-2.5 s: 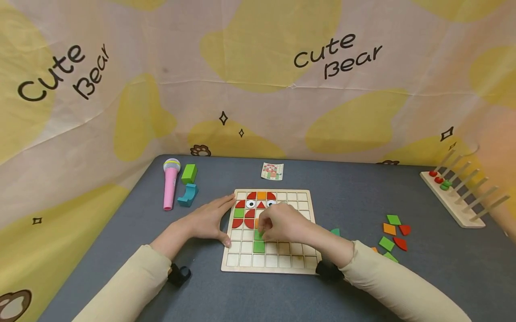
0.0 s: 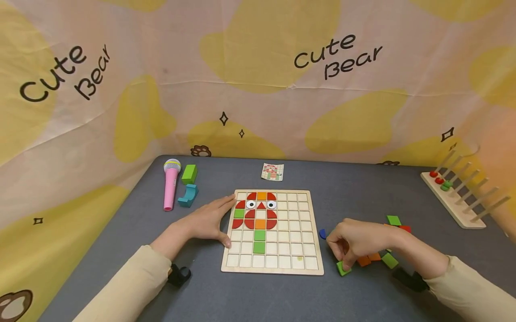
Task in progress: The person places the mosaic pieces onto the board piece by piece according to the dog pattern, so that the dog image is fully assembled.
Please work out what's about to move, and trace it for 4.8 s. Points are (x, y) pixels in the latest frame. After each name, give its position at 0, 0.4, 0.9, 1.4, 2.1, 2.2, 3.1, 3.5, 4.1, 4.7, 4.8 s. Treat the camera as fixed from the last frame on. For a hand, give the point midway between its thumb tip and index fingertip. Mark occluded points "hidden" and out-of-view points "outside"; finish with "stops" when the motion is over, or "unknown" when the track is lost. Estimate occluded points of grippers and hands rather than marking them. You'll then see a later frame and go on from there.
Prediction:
green square tile: (343, 268) (310, 252) (276, 246) (259, 257) stops
right hand: (338, 267) (304, 253) (272, 244) (257, 253) (256, 258) (256, 258) (297, 222) (351, 212) (386, 229) stops

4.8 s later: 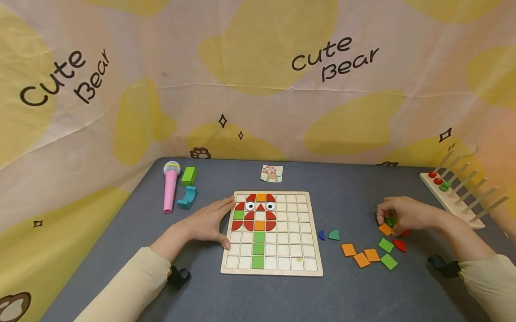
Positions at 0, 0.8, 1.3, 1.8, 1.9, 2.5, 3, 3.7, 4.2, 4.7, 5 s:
orange square tile: (385, 230) (379, 224) (333, 215) (296, 219) (289, 221) (271, 234) stops
right hand: (385, 232) (376, 229) (327, 215) (291, 219) (286, 220) (268, 232) (267, 235) (274, 227) (318, 228) (347, 245) (348, 248)

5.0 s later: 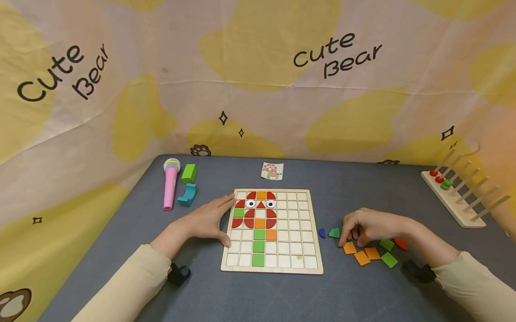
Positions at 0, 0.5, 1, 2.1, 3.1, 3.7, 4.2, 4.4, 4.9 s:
orange square tile: (349, 248) (348, 244) (346, 241) (281, 239) (271, 246) stops
right hand: (348, 246) (348, 247) (345, 241) (279, 236) (269, 244) (270, 242) (311, 234) (332, 240) (358, 257)

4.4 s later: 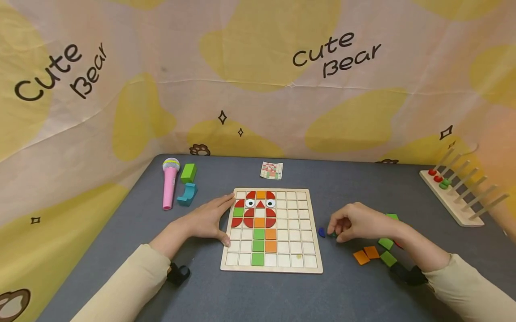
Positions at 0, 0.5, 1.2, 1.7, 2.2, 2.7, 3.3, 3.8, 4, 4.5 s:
orange square tile: (361, 257) (361, 257) (359, 255) (322, 239) (291, 228) (283, 233) stops
right hand: (331, 239) (357, 256) (355, 256) (318, 239) (286, 227) (280, 230) (279, 233) (283, 230) (295, 225) (339, 235)

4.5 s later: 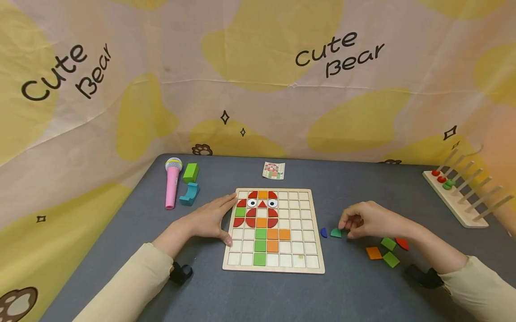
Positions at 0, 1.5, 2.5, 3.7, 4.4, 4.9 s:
orange square tile: (374, 253) (357, 245) (291, 239) (285, 247) stops
right hand: (341, 235) (353, 245) (290, 237) (284, 243) (331, 221) (332, 235)

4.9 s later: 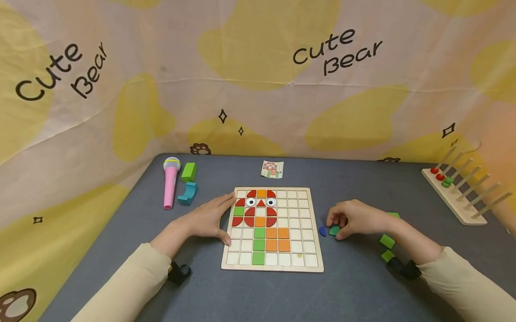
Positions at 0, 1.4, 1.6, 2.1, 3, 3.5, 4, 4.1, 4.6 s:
teal quarter-circle tile: (335, 230) (308, 227) (299, 226) (293, 231) stops
right hand: (330, 234) (304, 231) (296, 229) (291, 232) (290, 234) (303, 220) (354, 202) (362, 203) (384, 213)

